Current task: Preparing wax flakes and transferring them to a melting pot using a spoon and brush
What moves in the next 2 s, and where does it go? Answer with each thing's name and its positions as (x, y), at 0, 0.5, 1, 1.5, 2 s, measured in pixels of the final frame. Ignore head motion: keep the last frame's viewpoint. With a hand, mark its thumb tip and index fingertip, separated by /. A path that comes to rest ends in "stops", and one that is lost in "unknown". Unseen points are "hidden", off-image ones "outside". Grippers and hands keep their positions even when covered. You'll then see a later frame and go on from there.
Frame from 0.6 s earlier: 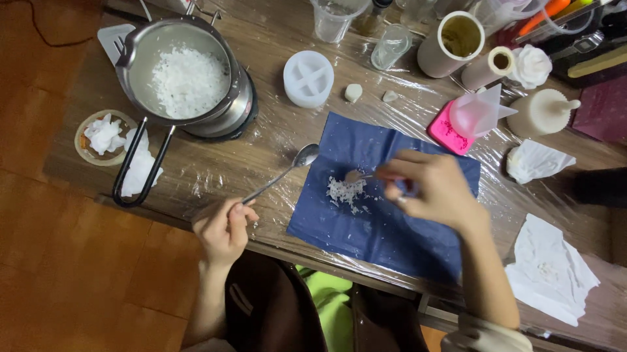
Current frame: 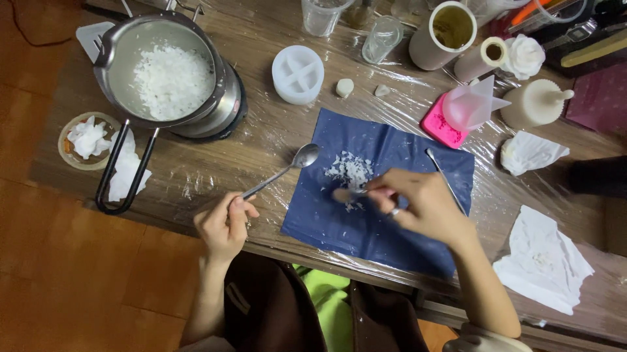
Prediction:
small brush: (364, 194) (375, 214) (373, 186) (391, 190) (417, 205)
right hand: (373, 200)/(367, 191) (387, 218)/(383, 212) (379, 199)/(385, 197) (387, 203)/(398, 197) (411, 202)/(422, 200)

